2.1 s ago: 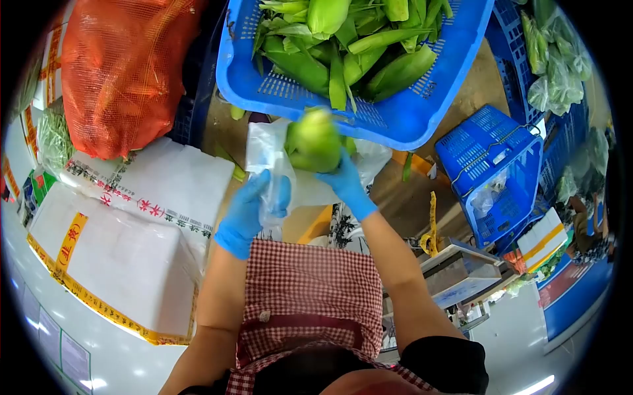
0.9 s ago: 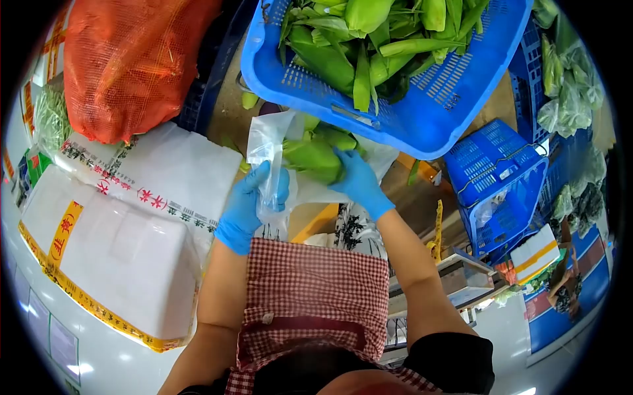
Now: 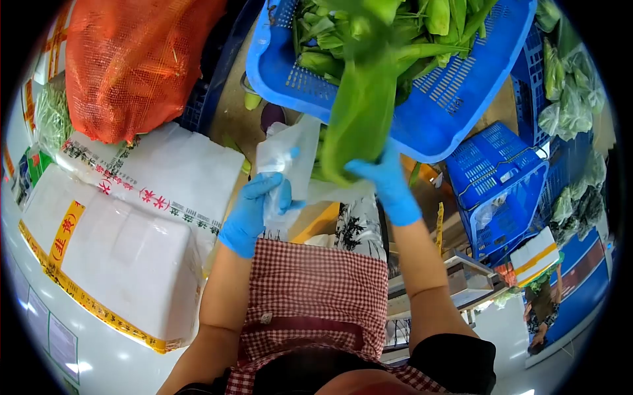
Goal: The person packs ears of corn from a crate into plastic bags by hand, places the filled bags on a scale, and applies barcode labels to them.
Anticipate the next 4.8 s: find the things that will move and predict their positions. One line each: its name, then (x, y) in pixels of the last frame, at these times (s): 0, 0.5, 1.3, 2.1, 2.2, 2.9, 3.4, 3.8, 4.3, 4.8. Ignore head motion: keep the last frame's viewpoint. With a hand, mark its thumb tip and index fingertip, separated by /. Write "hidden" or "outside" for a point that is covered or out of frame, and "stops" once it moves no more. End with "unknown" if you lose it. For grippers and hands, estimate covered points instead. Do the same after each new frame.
translucent plastic bag: (302, 168) (325, 165) (314, 166) (315, 167) (315, 167) (319, 162) (301, 163) (307, 162) (302, 165) (316, 168)
ear of corn in green husk: (361, 111) (335, 166) hidden hidden hidden hidden hidden hidden hidden hidden
ear of corn in green husk: (388, 70) (386, 71) (300, 154) hidden hidden hidden hidden hidden hidden hidden
ear of corn in green husk: (373, 17) (373, 17) (373, 17) (361, 29) (358, 73) (325, 155) hidden hidden hidden hidden
ear of corn in green husk: hidden hidden hidden (403, 13) (403, 13) (369, 23) (365, 126) (320, 127) hidden hidden
ear of corn in green husk: hidden hidden hidden hidden (424, 11) (424, 11) (424, 11) (418, 6) (377, 96) (324, 174)
left hand: (276, 176)/(291, 188) (292, 185)/(307, 177) (276, 183)/(289, 186) (283, 193)/(294, 194) (281, 189)/(292, 189) (288, 184)/(300, 181) (268, 180)/(276, 157) (275, 191)/(285, 196) (278, 193)/(287, 189) (287, 205)/(292, 189)
right hand: (349, 163)/(362, 123) (397, 68)/(394, 67) (337, 175)/(341, 171) (391, 31)/(358, 21) (392, 74)/(355, 64) (368, 13)/(380, 11) (349, 157)/(353, 131) outside (364, 122)/(363, 100) (424, 40)/(434, 41)

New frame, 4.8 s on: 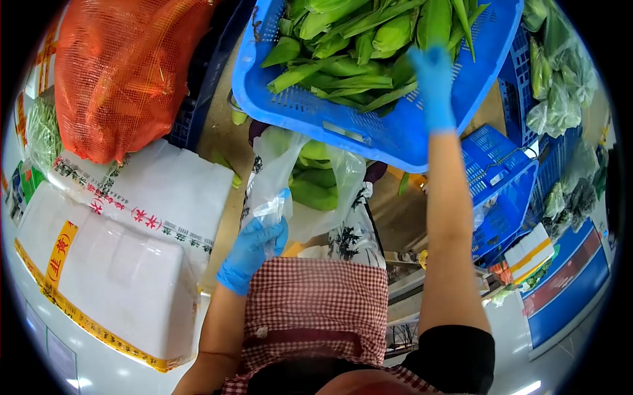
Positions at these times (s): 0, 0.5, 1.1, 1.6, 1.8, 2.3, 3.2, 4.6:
translucent plastic bag: (307, 186) (305, 186) (312, 185) (305, 178) (306, 177) (304, 181) (311, 182) (294, 171)
ear of corn in green husk: (435, 26) (371, 95) (342, 189) hidden hidden hidden hidden hidden
ear of corn in green husk: (394, 34) (394, 34) (394, 34) (386, 90) (320, 174) hidden hidden hidden
ear of corn in green husk: hidden hidden (328, 15) (328, 15) (328, 15) outside hidden hidden
ear of corn in green husk: hidden hidden hidden hidden hidden hidden (331, 13) (343, 27)
left hand: (279, 224)/(283, 208) (274, 228)/(282, 206) (279, 225)/(284, 201) (279, 219)/(283, 190) (276, 222)/(279, 190) (280, 245)/(286, 228) (274, 244)/(280, 220) (261, 237)/(273, 209)
right hand: (411, 50)/(421, 51) (404, 113)/(384, 97) (384, 63)/(380, 63) (394, 122)/(369, 113) (307, 211)/(315, 183) outside (411, 43)/(426, 50) outside

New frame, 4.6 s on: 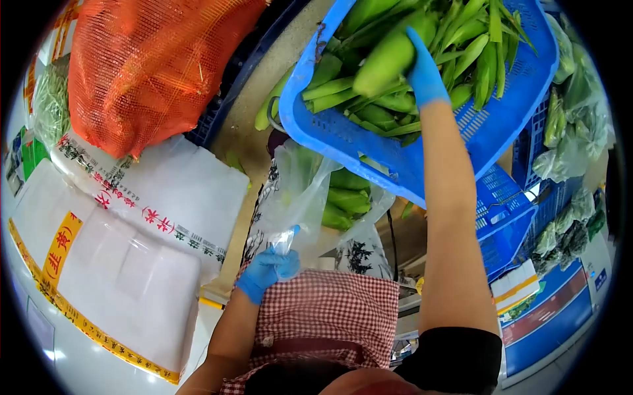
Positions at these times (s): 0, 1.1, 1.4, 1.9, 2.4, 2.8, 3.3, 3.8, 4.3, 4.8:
translucent plastic bag: (324, 197) (320, 195) (327, 206) (348, 217) (362, 222) (373, 299) outside outside (422, 387) outside
ear of corn in green husk: (368, 12) (361, 26) (433, 154) hidden hidden hidden hidden hidden hidden hidden
left hand: (285, 259)/(298, 231) (286, 262)/(301, 236) (288, 261)/(300, 231) (295, 269)/(302, 240) (310, 271)/(318, 261) (321, 359)/(315, 365) unknown
right hand: (412, 32)/(400, 30) outside (423, 169)/(421, 141) (351, 187)/(356, 178) (397, 228)/(396, 227) (374, 309)/(374, 306) outside outside (378, 391)/(373, 389) outside

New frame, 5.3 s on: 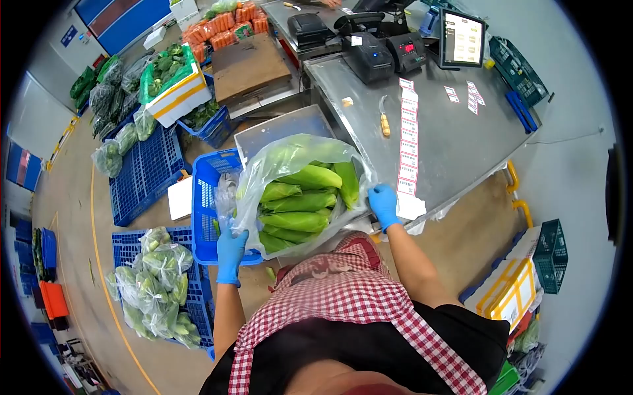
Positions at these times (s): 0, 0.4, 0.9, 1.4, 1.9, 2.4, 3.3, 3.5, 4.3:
translucent plastic bag: (302, 196) (289, 201) (279, 163) (294, 170) (295, 185) (294, 181) (287, 181) (281, 184) (293, 182)
ear of corn in green husk: hidden hidden hidden (306, 200) (303, 208) (304, 210) (304, 210) (290, 211) (319, 195)
left hand: (247, 232)/(239, 226) (222, 220)/(230, 227) (194, 143)/(197, 165) (235, 151)/(244, 152) (229, 198)/(239, 199) (209, 197)/(214, 195) (259, 199)/(261, 196) (233, 215)/(234, 210) (249, 211)/(239, 205)
right hand: (370, 189)/(373, 194) (357, 161)/(353, 160) (358, 88)/(358, 87) (375, 141)/(370, 137) (353, 136)/(341, 139) (379, 138)/(373, 139) (300, 193)/(298, 192) (294, 209)/(296, 204) (338, 208)/(337, 216)

